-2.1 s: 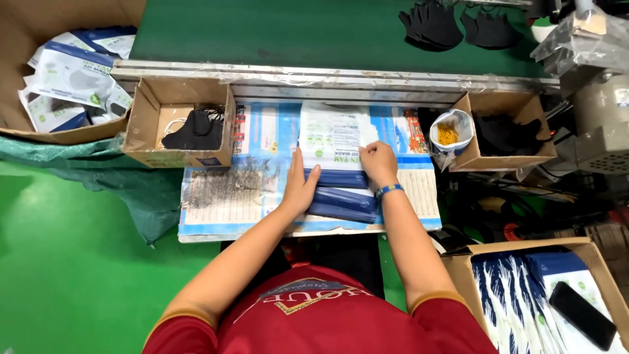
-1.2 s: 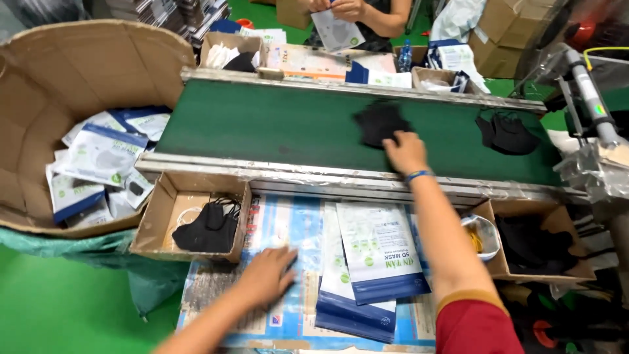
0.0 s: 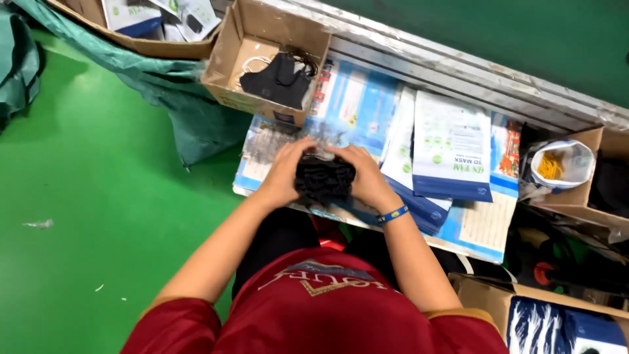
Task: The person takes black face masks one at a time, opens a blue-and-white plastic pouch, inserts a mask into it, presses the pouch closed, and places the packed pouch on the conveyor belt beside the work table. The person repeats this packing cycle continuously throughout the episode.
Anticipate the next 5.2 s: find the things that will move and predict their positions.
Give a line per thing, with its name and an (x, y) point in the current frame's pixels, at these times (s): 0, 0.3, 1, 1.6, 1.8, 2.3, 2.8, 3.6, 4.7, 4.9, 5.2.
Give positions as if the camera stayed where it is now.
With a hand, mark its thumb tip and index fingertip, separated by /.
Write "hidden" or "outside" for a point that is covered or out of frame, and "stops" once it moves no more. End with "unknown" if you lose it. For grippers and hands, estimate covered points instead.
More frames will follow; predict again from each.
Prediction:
bunch of black face masks: (324, 180) (330, 177) (318, 176) (392, 233) (389, 233) (383, 230) (381, 173) hidden hidden hidden hidden
blue-and-white plastic pouch: (452, 146) (452, 146) (446, 147) (424, 146) (425, 143) (429, 140) (430, 131) (369, 265) (268, 25) outside outside
stack of blue-and-white pouches: (418, 177) (418, 177) (418, 177) (418, 177) (418, 177) (418, 177) (418, 177) (418, 177) (418, 177) (418, 177) (422, 161)
left hand: (304, 173)/(310, 139) (323, 187)/(319, 150) (319, 186)/(316, 171) (388, 228)/(391, 216) (388, 229)/(391, 216) (385, 224)/(391, 209) (383, 164)/(393, 148) (360, 266)/(367, 263) (243, 52)/(250, 49) (330, 148)/(332, 130) (389, 166)/(381, 133)
right hand: (332, 179)/(329, 146) (330, 180)/(325, 150) (461, 186)/(456, 173) (424, 176)/(427, 175) (417, 182)/(420, 178) (415, 163)/(410, 150) (417, 155)/(415, 141) (370, 255)/(370, 225) (507, 190)/(510, 180) (469, 182)/(479, 170) (449, 175)/(459, 174)

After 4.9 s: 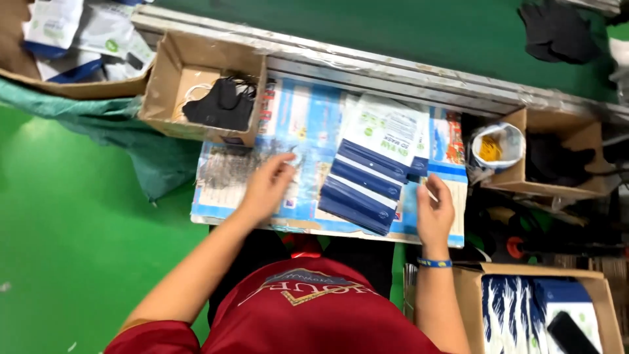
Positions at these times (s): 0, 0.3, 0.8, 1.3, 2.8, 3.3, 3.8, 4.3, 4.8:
bunch of black face masks: (558, 32) (558, 32) (558, 32) (558, 32) (437, 3) (374, 5) (387, 2) (387, 8) (390, 8)
blue-and-white plastic pouch: hidden hidden hidden (383, 162) (382, 146) stops
stack of blue-and-white pouches: (374, 164) (384, 171) (387, 166) (374, 173) (381, 174) stops
left hand: (290, 170)/(291, 152) (351, 180)/(340, 149) (363, 161)/(348, 134) (346, 192)/(333, 161) (303, 180)/(300, 161) (325, 15)/outside outside outside (373, 36)/(352, 9)
right hand: (425, 186)/(434, 175) (408, 182)/(418, 179) (421, 150)/(444, 144) (397, 204)/(416, 190) (427, 37)/(459, 28) (373, 41)/(389, 32) (369, 42)/(385, 32) (367, 48)/(387, 28) (391, 42)/(407, 24)

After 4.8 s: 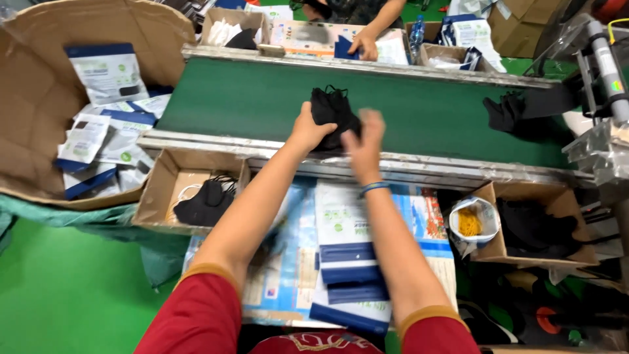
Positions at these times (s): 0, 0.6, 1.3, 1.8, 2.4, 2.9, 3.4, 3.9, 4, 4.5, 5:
bunch of black face masks: (332, 118) (239, 297) (182, 350) (187, 340) (226, 319) outside (347, 341) (343, 344) (343, 347) (345, 325) (303, 305)
blue-and-white plastic pouch: (344, 216) (344, 216) (344, 216) (344, 216) (344, 216) (344, 216) (358, 228) (361, 226) (360, 227) (391, 208) (386, 250)
left hand: (334, 130)/(313, 110) (245, 296)/(234, 254) (205, 283)/(205, 258) (227, 324)/(221, 280) (244, 306)/(244, 283) outside/(246, 331) (354, 326)/(356, 302) (349, 331)/(353, 312) (350, 330)/(353, 311) (343, 306)/(348, 282) (323, 266)/(323, 252)
right hand: (348, 134)/(361, 117) (292, 279)/(291, 272) (262, 335)/(254, 319) (244, 321)/(252, 260) (265, 301)/(268, 283) (339, 286)/(333, 275) (368, 268)/(363, 256) (370, 264)/(369, 254) (371, 257)/(369, 252) (377, 234)/(363, 229) (340, 270)/(341, 249)

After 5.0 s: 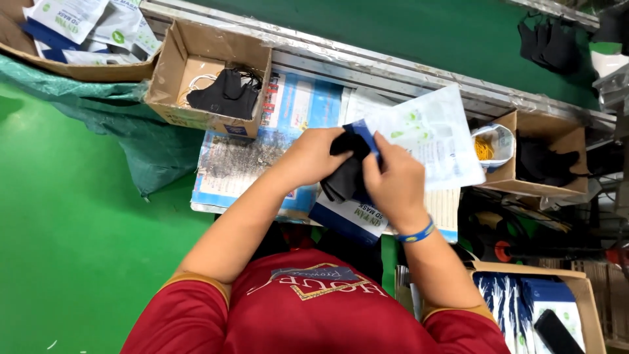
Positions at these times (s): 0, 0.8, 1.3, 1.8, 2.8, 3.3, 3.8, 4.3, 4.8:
bunch of black face masks: hidden hidden hidden hidden (485, 27) (485, 27) (485, 27) (485, 27) (363, 4)
blue-and-white plastic pouch: (418, 140) (345, 230) (352, 221) (341, 194) hidden hidden hidden hidden hidden
blue-and-white plastic pouch: hidden hidden hidden hidden hidden hidden (392, 153) (373, 129) (373, 129)
stack of blue-and-white pouches: (359, 182) (359, 182) (359, 182) (359, 182) (377, 156) (370, 161) (379, 156) stops
left hand: (350, 154)/(350, 143) (350, 246)/(356, 235) (343, 224)/(346, 193) (305, 162)/(303, 160) (363, 200)/(374, 170) (363, 185)/(377, 161) (363, 171)/(374, 162) (300, 169)/(296, 145) (321, 90)/(313, 74)
right hand: (372, 154)/(376, 134) (335, 265)/(336, 212) (364, 214)/(365, 207) (440, 199)/(431, 201) (386, 216)/(403, 204) (386, 204)/(387, 206) (407, 175)/(404, 169) (456, 90)/(471, 76) (372, 21)/(384, 14)

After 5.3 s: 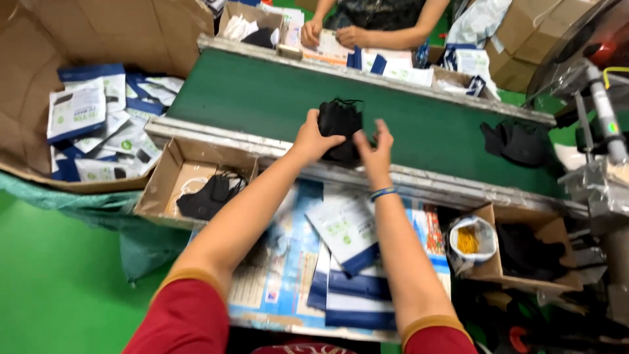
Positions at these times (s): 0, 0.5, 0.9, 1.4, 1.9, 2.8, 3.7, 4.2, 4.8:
bunch of black face masks: (340, 128) (273, 275) (273, 291) (275, 291) (261, 322) (268, 351) (242, 318) (230, 300) hidden
blue-and-white plastic pouch: (346, 231) (346, 231) (346, 231) (346, 231) (350, 225) (269, 255) (295, 290) (269, 293) outside
left hand: (341, 141)/(318, 113) (261, 300)/(258, 254) (257, 303)/(256, 268) (260, 311)/(260, 277) (252, 324)/(261, 307) outside/(260, 349) (243, 305)/(241, 288) (243, 311)/(261, 293) outside/(270, 344)
right hand: (351, 139)/(359, 128) (276, 294)/(286, 267) (272, 291)/(275, 272) (293, 323)/(284, 289) (374, 259)/(370, 251) (277, 290)/(270, 275) (254, 309)/(252, 282) (244, 341)/(233, 310) (282, 339)/(284, 331)

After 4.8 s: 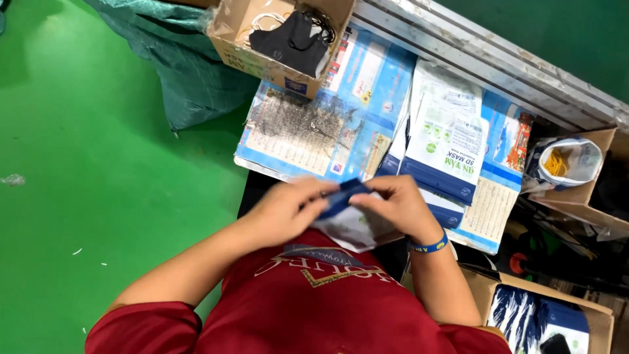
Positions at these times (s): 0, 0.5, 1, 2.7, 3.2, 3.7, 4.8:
bunch of black face masks: hidden hidden hidden hidden (563, 20) outside outside
blue-and-white plastic pouch: (354, 216) (360, 219) (392, 212) hidden outside stops
left hand: (326, 220)/(340, 204) (343, 204)/(340, 195) (362, 215)/(350, 207) unknown
right hand: (354, 203)/(353, 197) (372, 205)/(375, 202) (416, 206)/(417, 201) (566, 111)/(556, 121) (575, 46)/(600, 42) outside (495, 7)/outside

